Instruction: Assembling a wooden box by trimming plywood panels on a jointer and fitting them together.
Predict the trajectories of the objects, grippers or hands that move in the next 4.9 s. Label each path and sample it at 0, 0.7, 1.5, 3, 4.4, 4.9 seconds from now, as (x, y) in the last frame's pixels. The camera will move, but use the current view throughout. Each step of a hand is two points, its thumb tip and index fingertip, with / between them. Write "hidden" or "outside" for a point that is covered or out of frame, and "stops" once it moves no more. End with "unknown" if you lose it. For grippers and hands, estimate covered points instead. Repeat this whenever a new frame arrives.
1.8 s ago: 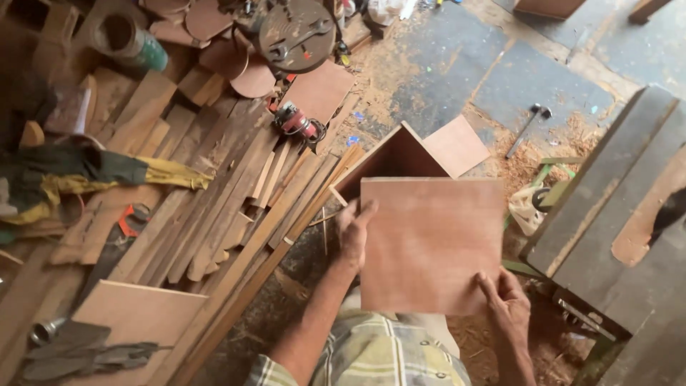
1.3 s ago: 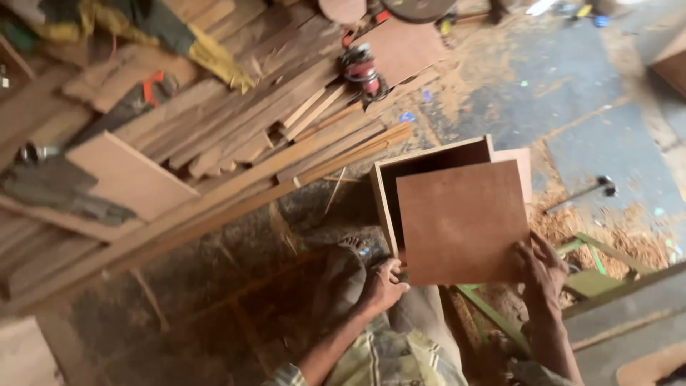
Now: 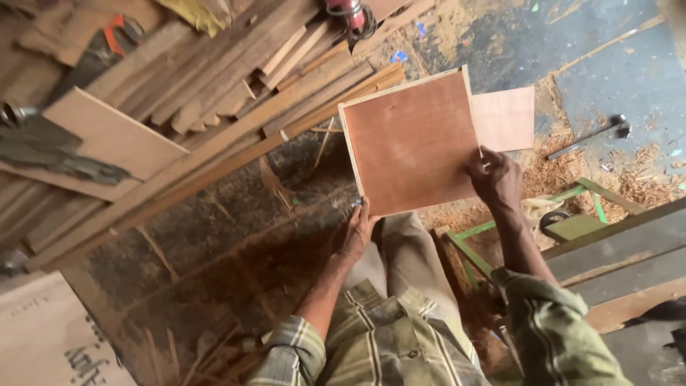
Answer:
square plywood panel with a pale corner patch: (414, 145) (426, 133) (422, 152) (408, 155) (563, 324) outside
left hand: (379, 216)/(366, 195) (382, 208)/(373, 183) (377, 220)/(369, 199) (358, 226)/(352, 209) (452, 258)/(449, 245) (455, 282)/(453, 269)
right hand: (474, 154)/(475, 162) (425, 299)/(432, 292) (489, 203)/(492, 199) (468, 197)/(471, 198) outside/(548, 382) outside

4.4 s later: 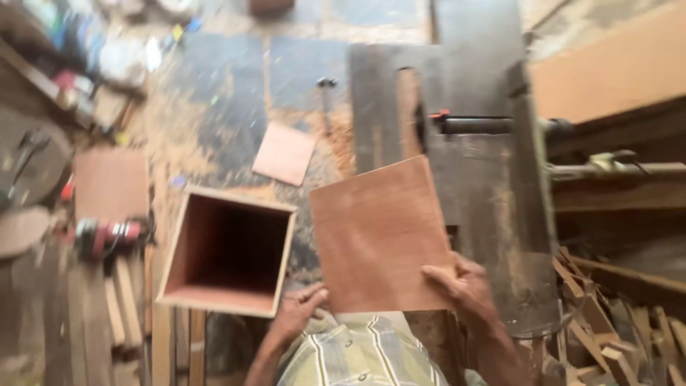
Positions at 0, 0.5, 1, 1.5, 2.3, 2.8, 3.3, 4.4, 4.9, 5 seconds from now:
square plywood panel with a pale corner patch: (381, 238) (595, 84) (595, 61) (597, 22) (612, 190) (593, 94) (573, 43) (356, 241) (298, 278) (288, 276)
left hand: (321, 293)/(320, 283) (364, 285)/(358, 278) (362, 262)/(355, 258) (398, 251)/(390, 240) (587, 167)/(581, 140) (399, 276)/(388, 262) (355, 276)/(345, 263) (323, 305)/(311, 279) (308, 336)/(294, 328) (325, 340)/(297, 335)
right hand: (431, 272)/(429, 268) (621, 109)/(632, 115) (624, 90)/(629, 95) (621, 37)/(627, 44) (644, 235)/(639, 216) (618, 114)/(625, 121) (603, 52)/(611, 61) (422, 184)/(409, 169) (350, 235)/(332, 219) (340, 232)/(321, 217)

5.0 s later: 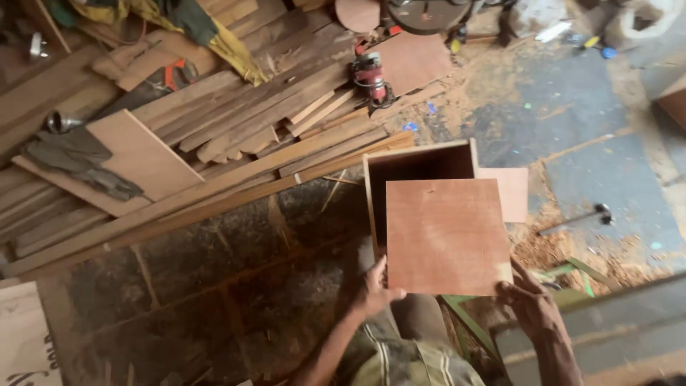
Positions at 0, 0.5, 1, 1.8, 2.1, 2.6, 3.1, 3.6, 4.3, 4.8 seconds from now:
square plywood panel with a pale corner patch: (447, 237) (431, 206) (428, 204) (452, 206) (449, 208) (450, 222) (451, 237) (437, 231) (467, 207) (446, 234)
left hand: (405, 291)/(394, 255) (388, 272)/(376, 258) (382, 262)/(375, 242) (393, 258)/(392, 228) (390, 252)/(389, 214) (396, 177)/(398, 163) (403, 181)/(406, 176) (362, 171)/(360, 171) (356, 159)/(355, 148) (390, 174)/(391, 167)
right hand: (506, 287)/(509, 259) (487, 253)/(492, 226) (481, 256)/(490, 236) (446, 310)/(444, 311) (435, 271)/(429, 276) (410, 274)/(402, 281) (412, 291)/(404, 297) (398, 292)/(391, 294) (410, 294)/(418, 295) (428, 261)/(441, 288)

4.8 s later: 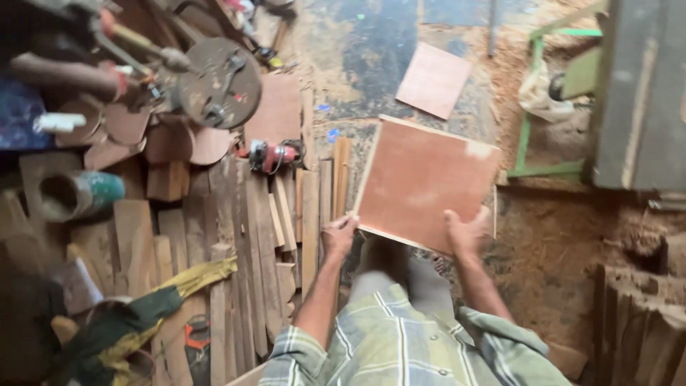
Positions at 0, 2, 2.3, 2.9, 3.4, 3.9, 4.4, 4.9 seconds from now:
square plywood panel with a pale corner patch: (427, 187) outside outside outside outside outside outside outside
left hand: (353, 220)/(348, 214) (505, 244)/(496, 251) (522, 223)/(512, 225) (594, 179)/(585, 181) outside outside outside outside
right hand: (449, 214)/(485, 207) outside outside outside outside outside outside outside

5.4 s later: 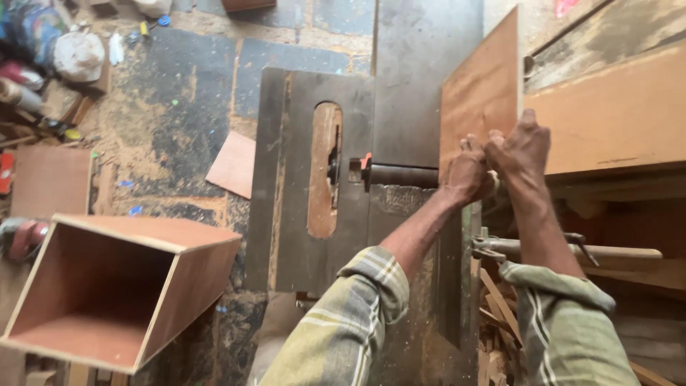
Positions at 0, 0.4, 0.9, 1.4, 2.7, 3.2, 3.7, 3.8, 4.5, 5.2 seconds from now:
square plywood panel with a pale corner patch: (479, 102) (463, 41) (259, 299) (115, 344) (107, 322) (140, 308) (138, 313) (141, 327) (165, 323) (148, 321)
left hand: (483, 173)/(466, 139) (448, 139)/(448, 131) outside/(178, 383) outside (49, 363)/(52, 357) (70, 346)/(73, 340) (58, 357)/(64, 349) (66, 361)/(72, 354) (130, 254)/(128, 240) (112, 246)/(110, 233)
right hand: (499, 133)/(513, 128) (450, 126)/(471, 101) (342, 311)/(341, 292) (182, 351)/(184, 343) (135, 339)/(157, 348) (155, 325)/(170, 335) (163, 330)/(179, 339) (164, 334)/(178, 343) (195, 373)/(208, 367) (199, 241)/(218, 233)

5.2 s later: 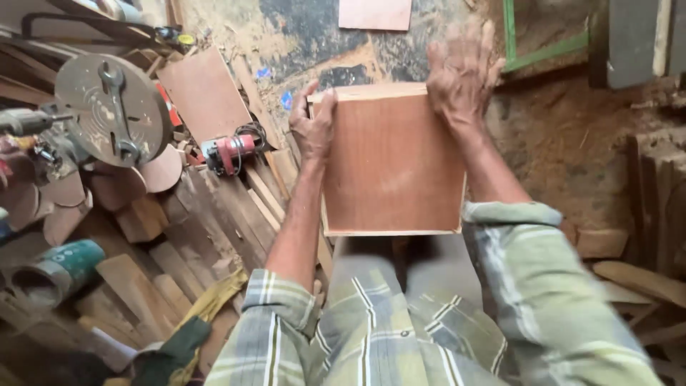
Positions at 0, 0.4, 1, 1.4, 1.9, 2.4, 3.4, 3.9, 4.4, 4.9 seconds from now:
square plywood panel with a pale corner patch: (392, 163) (380, 152) (363, 172) (374, 180) (371, 175) (371, 167) (383, 182) (380, 188) (363, 197) (370, 183)
tall open-ended plywood box: (392, 159) (392, 159) (372, 174) (387, 181) (379, 178) (378, 169) (366, 182) (366, 180) (364, 177) (381, 170)
left hand: (328, 88)/(315, 77) (317, 86)/(309, 77) (433, 141)/(420, 110) (439, 145)/(426, 115) (438, 138)/(424, 106) (443, 141)/(429, 104) (357, 167)/(345, 146) (312, 199)/(307, 190) (322, 153)/(313, 128) (367, 144)/(369, 127)
right hand: (432, 48)/(444, 37) (465, 62)/(490, 36) (434, 249)/(439, 242) (436, 250)/(436, 247) (440, 240)/(445, 235) (426, 248)/(438, 233) (425, 215)/(436, 206) (426, 217)/(432, 213) (410, 226)/(420, 223) (415, 209)/(422, 206)

